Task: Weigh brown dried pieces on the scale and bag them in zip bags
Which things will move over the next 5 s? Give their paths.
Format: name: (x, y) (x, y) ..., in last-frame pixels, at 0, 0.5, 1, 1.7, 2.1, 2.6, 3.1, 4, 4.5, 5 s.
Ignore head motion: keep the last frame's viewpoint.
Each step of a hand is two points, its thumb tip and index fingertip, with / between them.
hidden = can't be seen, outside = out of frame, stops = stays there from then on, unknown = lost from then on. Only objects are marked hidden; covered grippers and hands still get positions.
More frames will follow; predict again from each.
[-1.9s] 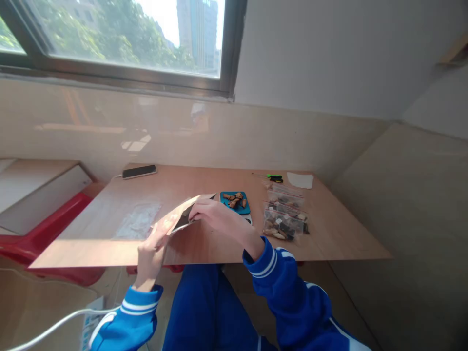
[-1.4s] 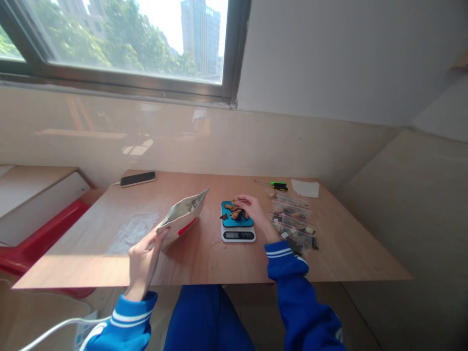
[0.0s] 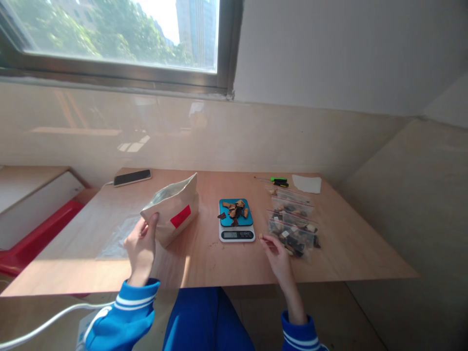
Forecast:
kraft paper pouch with red label: (174, 209) (187, 193) (186, 193) (186, 193) (186, 193) (186, 193) (186, 193) (186, 193) (186, 193) (189, 190)
left hand: (156, 216)/(155, 215) (173, 200)/(166, 191) (172, 227)/(167, 217) (172, 254)/(173, 242) (178, 259)/(183, 252) (171, 266)/(178, 259) (166, 270)/(173, 264) (162, 261)/(167, 253) (155, 213)/(157, 206) (180, 174)/(182, 169)
right hand: (261, 240)/(260, 238) (265, 251)/(261, 248) (236, 202)/(232, 201) (231, 189)/(223, 186) (242, 226)/(239, 222) (242, 210)/(239, 204) (221, 218)/(221, 215) (220, 203)/(213, 201) (173, 228)/(168, 225) (186, 221)/(183, 223)

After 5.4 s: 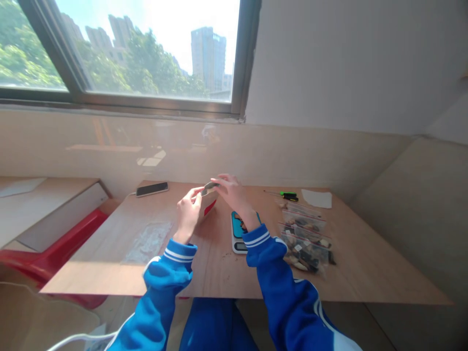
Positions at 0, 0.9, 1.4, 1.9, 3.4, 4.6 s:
clear zip bag: (148, 242) (186, 243) (228, 256) (232, 254) (227, 241) (199, 247)
bunch of brown dried pieces: (242, 224) (242, 224) (242, 224) (242, 224) (247, 212) (197, 245)
left hand: (201, 193)/(205, 189) (182, 258)/(185, 247) (224, 285)/(220, 255) (210, 258)/(211, 242) (220, 233)/(217, 228) (180, 247)/(179, 246)
right hand: (218, 185)/(214, 181) (217, 278)/(210, 272) (231, 268)/(226, 266) (254, 249)/(248, 247) (245, 207)/(243, 208) (218, 222)/(215, 225)

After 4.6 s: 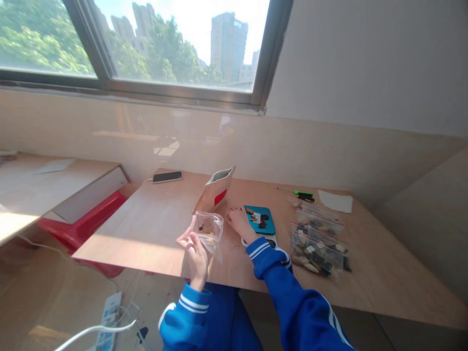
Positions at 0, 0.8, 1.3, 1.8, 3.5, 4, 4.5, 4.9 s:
clear zip bag: (209, 235) (218, 235) (224, 236) (226, 239) hidden (229, 240) (235, 247) (246, 255)
bunch of brown dried pieces: (208, 233) (215, 233) (220, 234) (225, 233) hidden (228, 240) (233, 246) (245, 259)
left hand: (192, 233)/(190, 232) (200, 230)/(199, 229) (210, 229)/(207, 227) (210, 228)/(208, 223) unknown
right hand: (228, 214)/(225, 216) (249, 217)/(246, 210) (253, 201)/(249, 194) (231, 209)/(221, 201) (265, 223)/(264, 224) (269, 215)/(267, 202) (243, 255)/(246, 235) (272, 251)/(255, 247)

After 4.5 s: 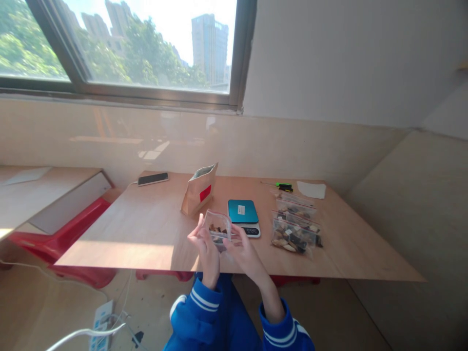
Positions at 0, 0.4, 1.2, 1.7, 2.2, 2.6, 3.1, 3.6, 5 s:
clear zip bag: (219, 234) (229, 239) (234, 253) (239, 252) (242, 250) (246, 244) (245, 241) (243, 240) (248, 244)
bunch of brown dried pieces: (218, 234) (229, 244) (231, 260) (235, 259) (238, 256) (243, 246) (242, 248) (241, 245) (246, 251)
left hand: (202, 230)/(203, 221) (208, 228)/(203, 219) (207, 233)/(209, 236) (212, 232)/(215, 235) (217, 233)/(216, 235) (219, 226)/(221, 230) (220, 226)/(219, 230) (223, 229)/(221, 229) (227, 231)/(225, 234)
right hand: (226, 239)/(229, 223) (250, 232)/(237, 232) (267, 238)/(255, 236) (272, 236)/(261, 234) (271, 236)/(268, 236) (278, 230)/(270, 227) (279, 231)/(274, 231) (264, 230)/(260, 228) (276, 231)/(271, 233)

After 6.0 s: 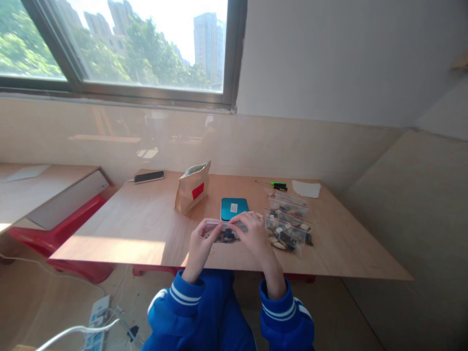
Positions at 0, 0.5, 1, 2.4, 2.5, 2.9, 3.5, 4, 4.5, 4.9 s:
clear zip bag: (226, 233) (225, 235) (223, 235) (219, 236) (219, 237) (223, 247) (287, 233) stops
bunch of brown dried pieces: (226, 236) (226, 239) (224, 239) (219, 239) (219, 241) (221, 253) (285, 239) stops
left hand: (222, 226)/(222, 225) (221, 228)/(221, 227) (219, 227)/(219, 227) (210, 227)/(211, 228) (209, 225)/(210, 228) (202, 225)/(211, 238) (187, 233)/(195, 243) (188, 253)/(195, 264) unknown
right hand: (228, 223)/(229, 225) (225, 226)/(225, 226) (221, 225)/(220, 226) (227, 226)/(225, 230) (231, 223)/(227, 232) (239, 238)/(235, 244) (291, 242)/(306, 229) (291, 270)/(305, 258) (291, 268)/(303, 258) (299, 235)/(301, 228)

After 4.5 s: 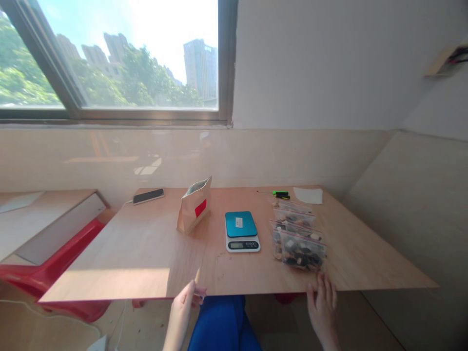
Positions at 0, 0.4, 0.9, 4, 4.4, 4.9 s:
clear zip bag: (301, 251) (298, 249) (293, 262) (210, 279) (210, 272) (212, 258)
bunch of brown dried pieces: (301, 256) (298, 255) (296, 269) (210, 279) (217, 259) (227, 238)
right hand: (308, 287)/(319, 273) (311, 248)/(311, 239) (295, 260)/(293, 264) (206, 301)/(201, 271) (210, 269)/(205, 257) (223, 243)/(223, 232)

